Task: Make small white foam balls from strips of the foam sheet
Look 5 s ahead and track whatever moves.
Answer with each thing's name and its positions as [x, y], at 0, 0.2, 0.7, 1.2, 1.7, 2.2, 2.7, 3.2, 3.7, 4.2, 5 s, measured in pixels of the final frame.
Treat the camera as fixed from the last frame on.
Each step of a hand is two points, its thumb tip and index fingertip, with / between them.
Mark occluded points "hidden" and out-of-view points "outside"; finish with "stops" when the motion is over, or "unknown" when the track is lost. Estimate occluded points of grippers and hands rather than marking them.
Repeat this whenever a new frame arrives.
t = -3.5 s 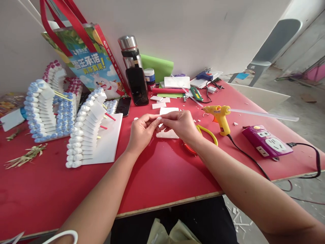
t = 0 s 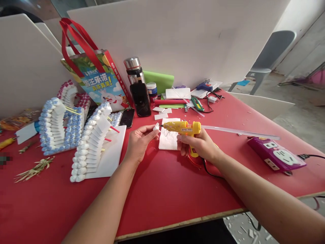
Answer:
right hand: [177, 136]/[181, 146] [177, 137]/[182, 147] [177, 137]/[183, 148] [177, 137]/[184, 149] [176, 137]/[184, 149] [176, 137]/[185, 148] [176, 138]/[184, 150] stops

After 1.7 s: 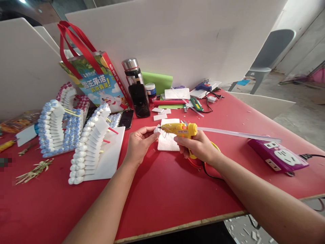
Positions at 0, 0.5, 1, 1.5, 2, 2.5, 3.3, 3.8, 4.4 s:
left hand: [162, 133]/[159, 128] [163, 135]/[160, 129] [159, 131]/[158, 128] [157, 132]/[157, 130] [158, 132]/[158, 129] [158, 132]/[158, 129] [158, 134]/[159, 129] [157, 134]/[158, 129] [155, 132]/[156, 128]

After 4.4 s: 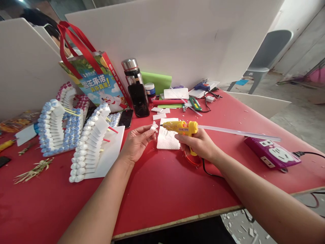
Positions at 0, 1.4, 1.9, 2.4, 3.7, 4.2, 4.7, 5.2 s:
small white foam ball: [154, 126] [161, 137] [161, 134] [162, 134] [164, 136] [162, 134] [157, 130] [158, 131]
yellow hot glue gun: [184, 129] [220, 125] stops
left hand: [154, 131]/[155, 127] [166, 141]/[162, 138] [164, 138]/[162, 136] [164, 138]/[164, 137] [167, 139]/[166, 137] [161, 134]/[161, 131] [157, 131]/[155, 128] [159, 132]/[157, 131]
right hand: [175, 136]/[184, 148] [221, 140]/[226, 134] [174, 130]/[165, 127] [172, 137]/[164, 134] [174, 139]/[164, 141] [178, 132]/[167, 129] [167, 141]/[154, 129] [167, 142]/[155, 133]

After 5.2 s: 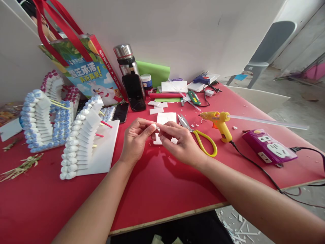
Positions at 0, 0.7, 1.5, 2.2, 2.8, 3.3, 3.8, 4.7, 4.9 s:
small white foam ball: [154, 126] [159, 130] [159, 132] [158, 134] [154, 130] [163, 130] [158, 129] [161, 130] [162, 130]
left hand: [155, 127]/[153, 126] [159, 128]/[156, 129] [160, 128]/[158, 132] [160, 129]/[155, 134] [154, 126]/[157, 128] [162, 131]/[162, 126] [162, 132]/[160, 127] [163, 132]/[165, 127] [164, 132]/[166, 128]
right hand: [164, 138]/[151, 128] [162, 138]/[155, 136] [163, 138]/[156, 137] [166, 140]/[159, 139] [165, 134]/[159, 131] [165, 126]/[166, 129] [164, 130]/[161, 129] [167, 131]/[164, 132] [166, 130]/[166, 132]

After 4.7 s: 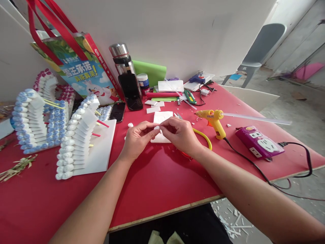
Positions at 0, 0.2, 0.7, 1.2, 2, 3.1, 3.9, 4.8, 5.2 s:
scissors with red and yellow handles: [195, 136] [195, 136] [195, 136] [187, 135] hidden [177, 145] hidden [181, 147] [180, 147]
left hand: [160, 130]/[161, 125] [160, 130]/[162, 127] [157, 129]/[159, 125] [149, 125]/[151, 128] [154, 127]/[153, 124] [159, 131]/[159, 128] [158, 132]/[158, 124] [161, 132]/[161, 129] [161, 132]/[161, 129]
right hand: [163, 129]/[161, 130] [163, 128]/[163, 131] [169, 124]/[169, 129] [187, 140]/[197, 139] unknown

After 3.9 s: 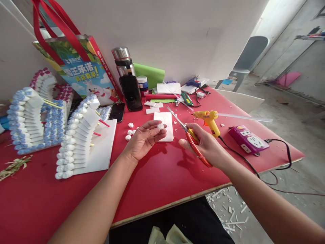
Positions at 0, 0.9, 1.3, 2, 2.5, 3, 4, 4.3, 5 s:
scissors with red and yellow handles: hidden [181, 143] [181, 143] [189, 142] [187, 132] [188, 143] [188, 143] [188, 143] [188, 132]

